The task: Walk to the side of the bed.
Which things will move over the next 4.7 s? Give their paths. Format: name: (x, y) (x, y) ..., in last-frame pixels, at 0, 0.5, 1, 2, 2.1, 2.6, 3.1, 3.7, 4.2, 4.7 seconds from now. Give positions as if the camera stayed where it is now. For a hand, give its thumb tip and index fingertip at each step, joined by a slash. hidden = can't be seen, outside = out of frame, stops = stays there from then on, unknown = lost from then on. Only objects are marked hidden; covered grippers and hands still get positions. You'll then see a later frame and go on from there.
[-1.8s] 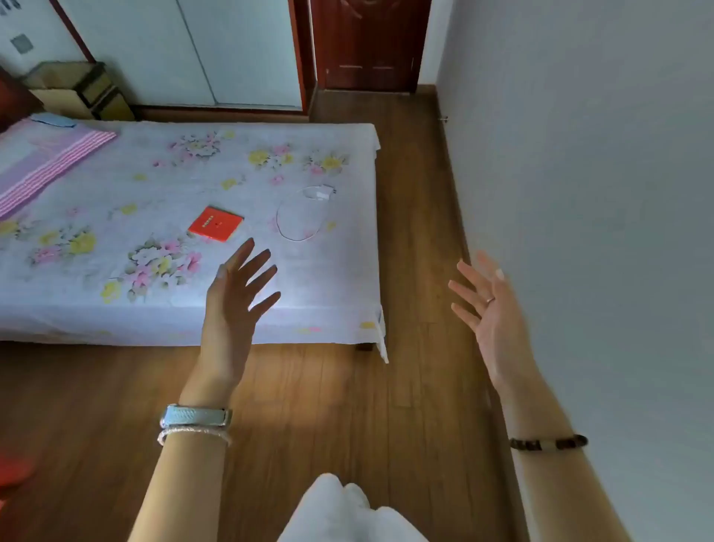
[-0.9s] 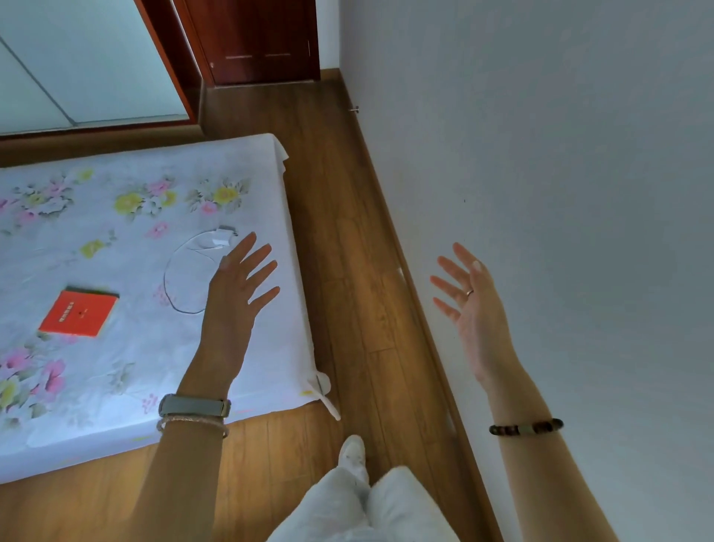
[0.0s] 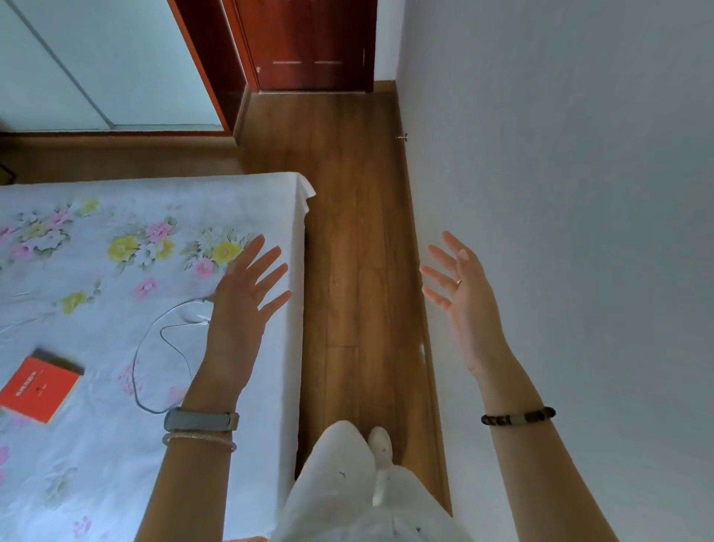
left hand: (234, 266)/(259, 240) (234, 113)/(246, 111) (241, 42)/(249, 44) outside outside outside outside outside outside outside
right hand: (457, 256)/(442, 232) (399, 101)/(392, 96) (377, 22)/(370, 23) outside outside outside outside outside outside outside

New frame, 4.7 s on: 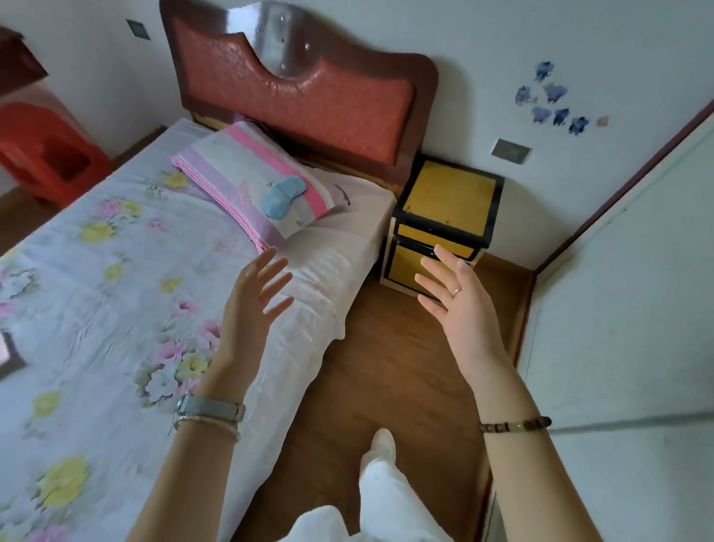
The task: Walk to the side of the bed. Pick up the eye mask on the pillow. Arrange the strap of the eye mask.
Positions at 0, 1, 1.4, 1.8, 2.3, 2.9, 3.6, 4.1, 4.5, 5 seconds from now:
light blue eye mask with black strap: (282, 196) (282, 196) (282, 196) (282, 196) (284, 197) (270, 137) (309, 109) (304, 109) (298, 117) (300, 116)
left hand: (254, 264)/(276, 246) (233, 135)/(240, 136) (244, 170)/(245, 171) (260, 206)/(254, 208) (270, 212)/(264, 207) (259, 162)/(258, 159) (298, 107)/(299, 108) (299, 102)/(290, 90) (290, 117)/(280, 103) (298, 138)/(289, 112)
right hand: (456, 260)/(434, 246) (323, 97)/(315, 106) (296, 128)/(294, 132) (297, 165)/(295, 163) (297, 178)/(296, 173) (282, 106)/(277, 101) (335, 103)/(322, 99) (304, 98)/(304, 93) (302, 98)/(303, 98) (282, 57)/(277, 62)

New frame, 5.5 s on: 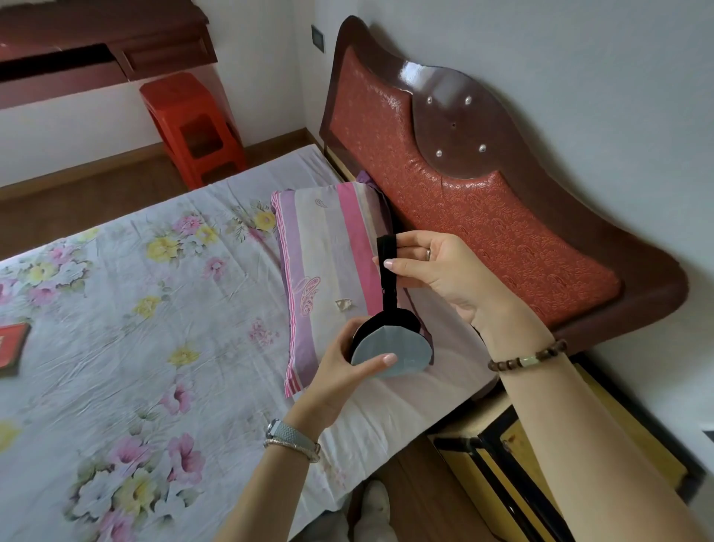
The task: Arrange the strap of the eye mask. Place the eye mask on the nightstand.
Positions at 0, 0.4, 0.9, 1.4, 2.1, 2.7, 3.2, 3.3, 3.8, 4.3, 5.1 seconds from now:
light blue eye mask with black strap: (392, 343) (367, 350) (360, 362) (349, 365) (356, 351) (368, 342) (393, 350) (396, 352) (466, 385) (590, 450) (555, 431)
left hand: (394, 351)/(385, 322) (371, 344)/(366, 330) (366, 353)/(361, 341) (348, 349)/(348, 345) (355, 331)/(366, 327) (355, 341)/(363, 328) (375, 361)/(376, 351) (378, 364)/(378, 353) (447, 387)/(447, 377) (574, 439)/(562, 425) (539, 420)/(536, 403)
right hand: (390, 266)/(381, 247) (377, 274)/(375, 259) (356, 311)/(354, 326) (344, 332)/(339, 322) (359, 339)/(355, 306) (388, 333)/(387, 334) (411, 344)/(413, 345) (414, 347)/(416, 343) (487, 379)/(493, 374) (606, 466)/(612, 455) (579, 437)/(581, 441)

